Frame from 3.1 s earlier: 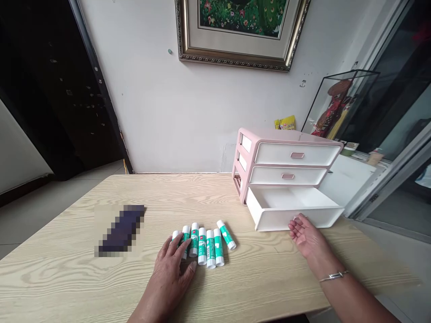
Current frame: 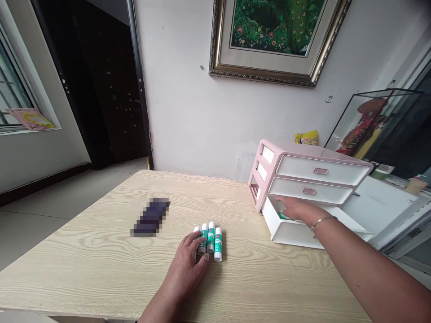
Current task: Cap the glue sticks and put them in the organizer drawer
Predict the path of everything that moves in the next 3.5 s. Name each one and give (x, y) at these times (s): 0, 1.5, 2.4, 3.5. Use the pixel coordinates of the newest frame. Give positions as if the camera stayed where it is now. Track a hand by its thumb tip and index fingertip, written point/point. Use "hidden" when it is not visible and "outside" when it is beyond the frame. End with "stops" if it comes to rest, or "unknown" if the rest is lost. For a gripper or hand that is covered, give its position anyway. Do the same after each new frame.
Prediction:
first bunch of green and white glue sticks: (284, 214) (313, 216) stops
second bunch of green and white glue sticks: (211, 240) (223, 233) (285, 210) (287, 213)
single green and white glue stick: (197, 233) (197, 233) (197, 233) (219, 229)
left hand: (203, 254)/(208, 239) (198, 254)/(203, 242) (198, 252)/(202, 242) (197, 248)/(196, 237)
right hand: (284, 209)/(276, 200) (231, 247)/(221, 224) (293, 214)/(279, 204) (232, 244)/(220, 222)

